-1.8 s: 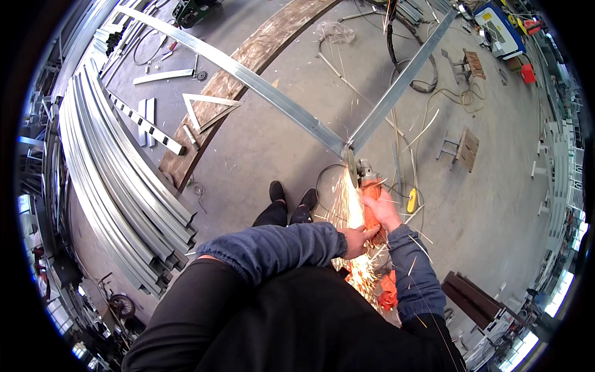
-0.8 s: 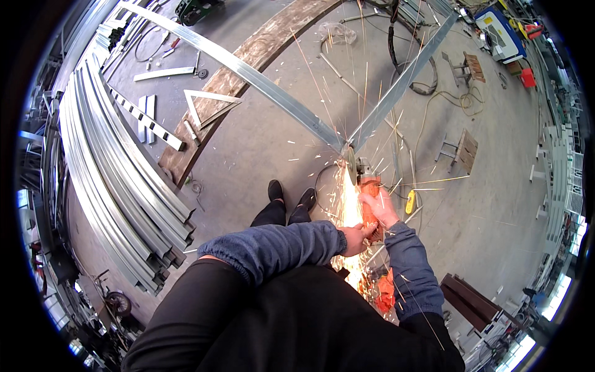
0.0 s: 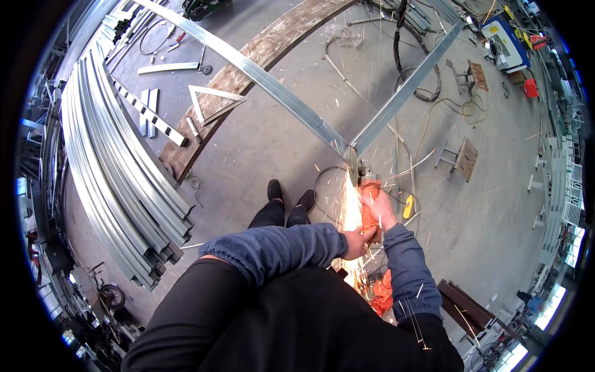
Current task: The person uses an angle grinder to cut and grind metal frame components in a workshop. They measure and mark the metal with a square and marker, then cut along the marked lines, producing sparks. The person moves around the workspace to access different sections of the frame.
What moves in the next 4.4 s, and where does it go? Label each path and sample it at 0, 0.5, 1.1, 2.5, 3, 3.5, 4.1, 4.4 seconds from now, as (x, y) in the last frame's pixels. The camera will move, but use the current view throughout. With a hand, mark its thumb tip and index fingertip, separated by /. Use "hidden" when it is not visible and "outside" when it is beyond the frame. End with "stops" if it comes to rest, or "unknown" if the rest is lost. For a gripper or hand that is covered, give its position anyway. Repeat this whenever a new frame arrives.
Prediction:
orange angle grinder: (370, 196) (369, 196) (370, 195) (366, 199) (379, 229) (391, 216) (388, 194) (380, 191)
left hand: (364, 253)/(374, 226) (363, 252)/(372, 225) (364, 251)/(371, 223) (361, 259)/(376, 236) (350, 256)/(338, 258) (352, 227)/(348, 222) (367, 238)/(371, 211) (366, 234)/(373, 207)
right hand: (362, 198)/(364, 193) (361, 197)/(363, 189) (361, 197)/(362, 191) (359, 200)/(361, 195) (372, 232)/(374, 226) (385, 219)/(386, 210) (383, 194)/(382, 188) (376, 192)/(375, 186)

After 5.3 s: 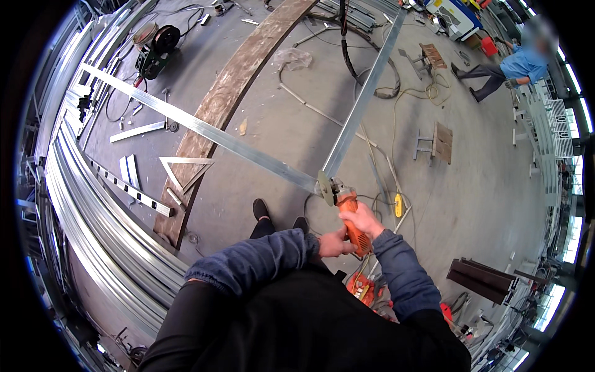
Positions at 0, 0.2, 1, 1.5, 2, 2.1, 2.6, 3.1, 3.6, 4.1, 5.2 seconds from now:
orange angle grinder: (348, 211) (348, 210) (356, 208) (377, 199) (372, 211) (371, 210) (369, 227) (363, 230) (359, 230) (356, 232) (362, 238)
left hand: (358, 248)/(353, 228) (357, 248)/(352, 228) (351, 254)/(353, 217) (346, 234)/(367, 224) (345, 239)/(364, 232) (344, 239)/(364, 236) (350, 251)/(360, 224) (348, 252)/(346, 228) (343, 252)/(341, 230) (340, 253)/(339, 231) (346, 257)/(346, 238)
right hand: (342, 214)/(345, 210) (342, 214)/(345, 209) (349, 207)/(349, 203) (379, 192)/(374, 192) (374, 201)/(366, 201) (373, 203)/(366, 203) (376, 217)/(364, 215) (372, 220)/(361, 218) (368, 220)/(357, 219) (365, 222)/(355, 220) (371, 228)/(360, 227)

